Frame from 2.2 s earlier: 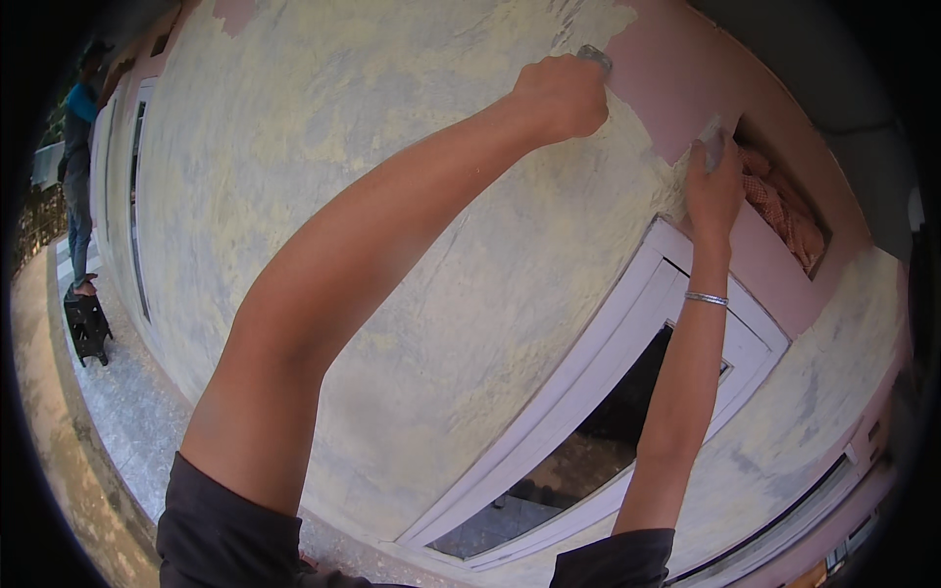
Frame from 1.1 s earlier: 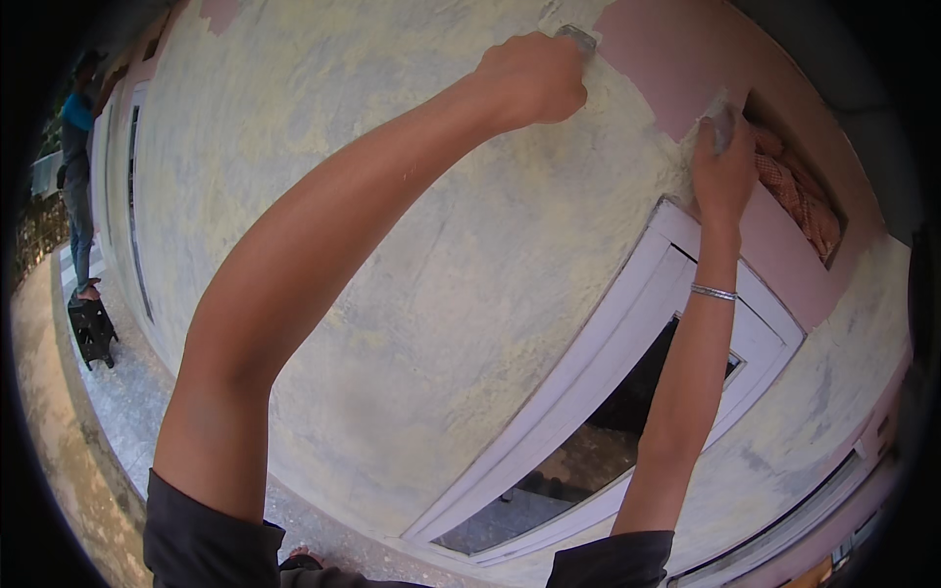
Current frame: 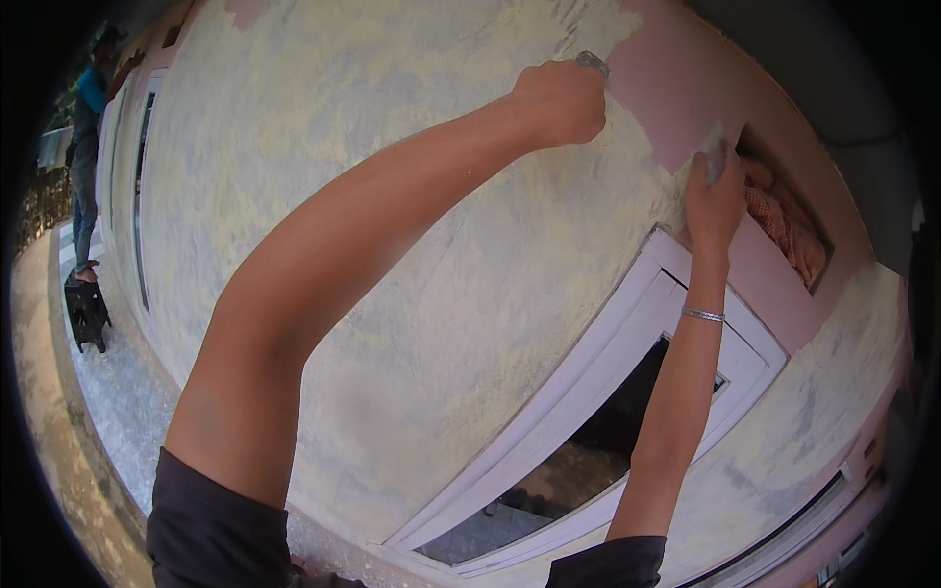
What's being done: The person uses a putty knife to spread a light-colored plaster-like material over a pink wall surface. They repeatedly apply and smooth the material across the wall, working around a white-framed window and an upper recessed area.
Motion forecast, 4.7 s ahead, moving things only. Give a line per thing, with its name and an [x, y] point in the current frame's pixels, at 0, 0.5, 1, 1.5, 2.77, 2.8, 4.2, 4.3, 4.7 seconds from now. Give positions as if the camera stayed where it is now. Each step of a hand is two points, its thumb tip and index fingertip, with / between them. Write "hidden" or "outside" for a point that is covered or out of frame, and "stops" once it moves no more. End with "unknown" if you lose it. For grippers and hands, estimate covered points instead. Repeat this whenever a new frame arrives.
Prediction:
metal putty knife: [591, 65] [586, 79] [552, 118] hidden [496, 445] [500, 441] [615, 89] stops
left hand: [569, 118]/[571, 113] [575, 117]/[576, 113] [524, 171]/[543, 149] [189, 556]/[187, 551] [391, 487]/[422, 453] [390, 467]/[421, 433] [475, 56]/[467, 22] [480, 57]/[468, 21] [494, 72]/[473, 18]
right hand: [701, 155]/[726, 143] [703, 157]/[727, 142] [703, 159]/[726, 144] [705, 164]/[729, 151] [473, 457]/[502, 432] [487, 437]/[519, 409] [628, 139]/[613, 84] [627, 139]/[611, 84] [629, 123]/[615, 75]

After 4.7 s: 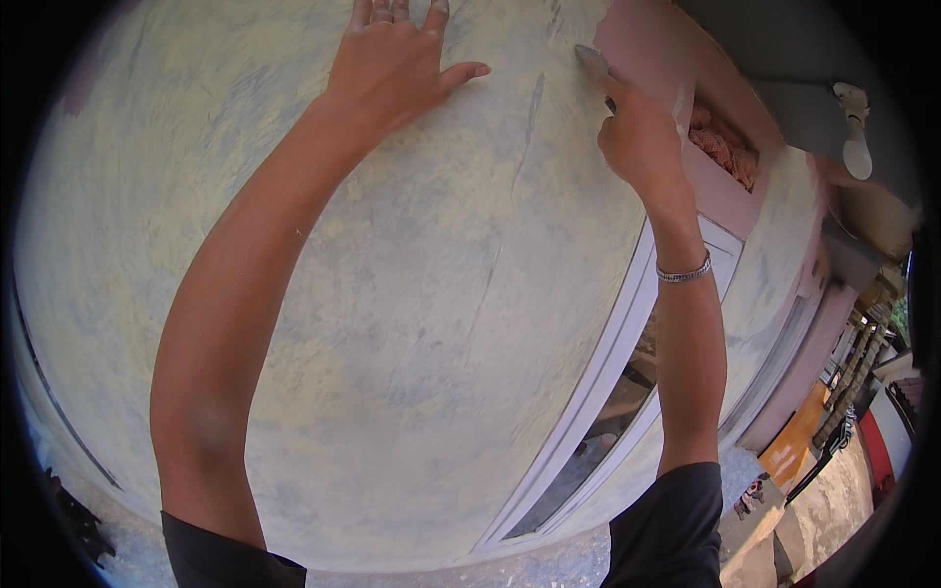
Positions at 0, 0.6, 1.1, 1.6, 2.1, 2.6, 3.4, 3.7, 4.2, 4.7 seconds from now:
metal putty knife: [597, 72] [584, 61] [601, 104] [556, 13] [556, 12] [553, 0] [509, 8] outside [471, 20] [493, 22]
left hand: [470, 65]/outside [468, 63]/outside [467, 61]/[433, 3] [476, 70]/[440, 6] [480, 69]/[442, 8] [474, 75]/[441, 13] [472, 71]/[441, 12] [468, 68]/[444, 10] [448, 63]/[417, 6] [450, 62]/[425, 6]
right hand: [620, 104]/[594, 54] [612, 105]/[578, 51] [617, 140]/[601, 98] [585, 54]/[559, 19] [581, 51]/[558, 19] [569, 46]/[547, 11] [533, 42]/[508, 11] [532, 38]/[508, 7] [501, 56]/[471, 18] [524, 67]/[492, 34]

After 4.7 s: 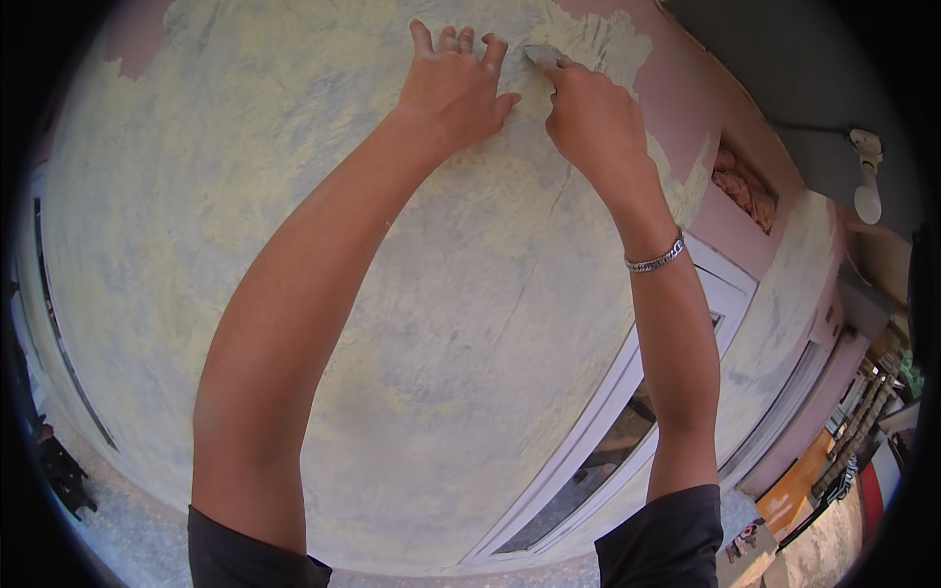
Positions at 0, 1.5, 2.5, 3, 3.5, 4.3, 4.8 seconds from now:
metal putty knife: [547, 60] [568, 17] outside outside outside outside outside
left hand: [505, 92]/[488, 37] [517, 101]/[500, 43] [528, 115]/[511, 59] [535, 117]/[515, 60] [527, 114]/[512, 56] [475, 126]/[481, 71] [461, 136]/[470, 78]
right hand: [571, 105]/[545, 71] [585, 54]/[580, 46] [573, 23]/outside [579, 14]/outside [574, 6]/outside outside outside

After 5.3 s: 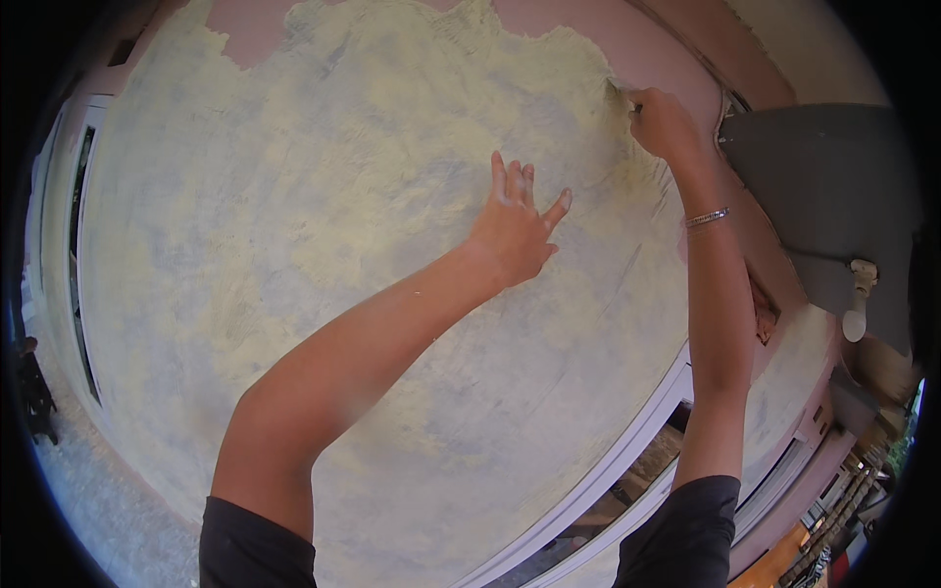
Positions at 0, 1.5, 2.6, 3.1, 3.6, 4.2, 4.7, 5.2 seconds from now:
metal putty knife: [625, 94] [655, 405] [701, 316] [706, 307] [714, 294] [717, 280] [723, 269] [725, 270]
left hand: [550, 241]/[559, 189] [661, 382]/[666, 393] [696, 320]/[701, 327] [704, 317]/[710, 320] [711, 307]/[716, 308] [716, 291]/[721, 294] [724, 275]/[728, 280] [727, 275]/[732, 285]
right hand: [646, 114]/[627, 92] [643, 439]/[662, 408] [706, 350]/[699, 331] [710, 345]/[703, 325] [717, 336]/[710, 317] [725, 324]/[717, 304] [733, 311]/[726, 293] [731, 312]/[724, 294]

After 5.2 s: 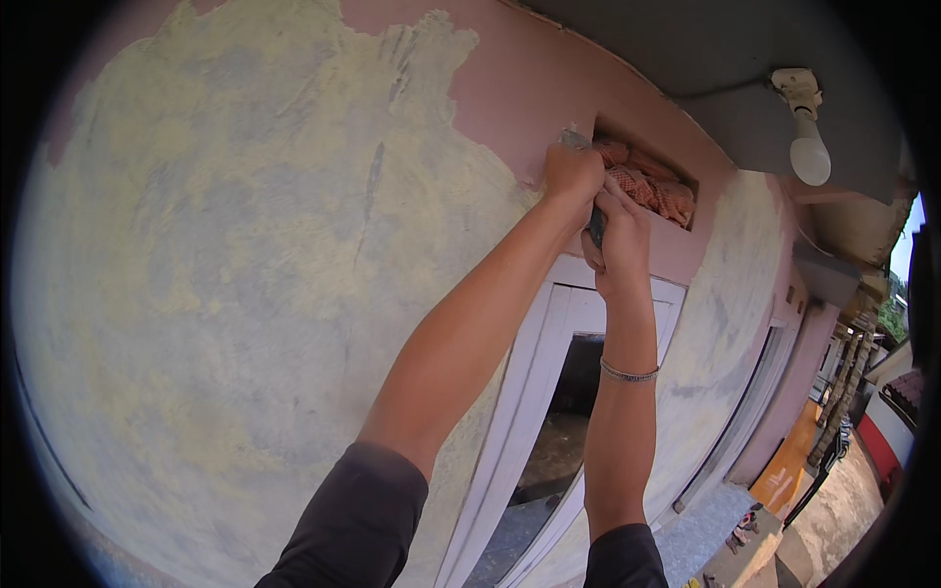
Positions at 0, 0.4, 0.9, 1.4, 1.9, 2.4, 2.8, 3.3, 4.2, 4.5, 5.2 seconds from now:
metal putty knife: [576, 143] [568, 172] [552, 204] [545, 203] [549, 198] [546, 205] [542, 205] [551, 183] [555, 184] [564, 155] [565, 144]
left hand: [588, 151]/[600, 161] [580, 176]/[594, 190] [555, 207]/[575, 234] [555, 211]/[572, 230] [552, 211]/[564, 222] [554, 210]/[567, 225] [551, 213]/[565, 227] [560, 200]/[571, 211] [568, 187]/[577, 197] [573, 169]/[581, 178] [578, 152]/[586, 162]
right hand: [599, 194]/[585, 174] [595, 225]/[579, 204] [566, 264]/[553, 240] [564, 261]/[550, 238] [565, 257]/[551, 234] [564, 259]/[552, 239] [560, 261]/[546, 242] [570, 245]/[555, 220] [579, 230]/[563, 208] [585, 209]/[568, 189] [590, 192]/[574, 172]

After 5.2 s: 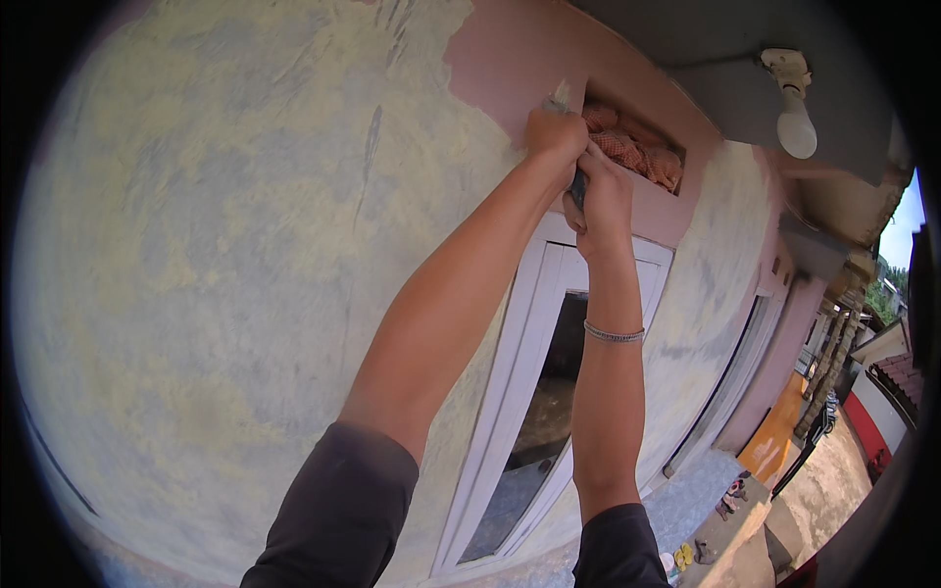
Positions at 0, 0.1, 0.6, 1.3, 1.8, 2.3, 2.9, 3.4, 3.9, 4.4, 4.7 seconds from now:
metal putty knife: [556, 109] [560, 97] [563, 92] [537, 198] [533, 164] [533, 165] [535, 162] [535, 164] [540, 154] [547, 135] [549, 132]
left hand: [568, 117]/[575, 126] [572, 113]/[576, 119] [581, 106]/[582, 106] [542, 195]/[560, 219] [535, 169]/[555, 193] [549, 176]/[556, 183] [543, 162]/[560, 185] [547, 164]/[562, 184] [558, 172]/[563, 173] [566, 157]/[570, 160] [564, 148]/[572, 155]
right hand: [581, 154]/[565, 135] [586, 146]/[567, 128] [590, 135]/[570, 120] [553, 254]/[541, 229] [552, 217]/[541, 194] [554, 214]/[538, 194] [556, 216]/[543, 195] [556, 215]/[542, 196] [558, 204]/[540, 189] [569, 188]/[550, 171] [570, 185]/[552, 174]

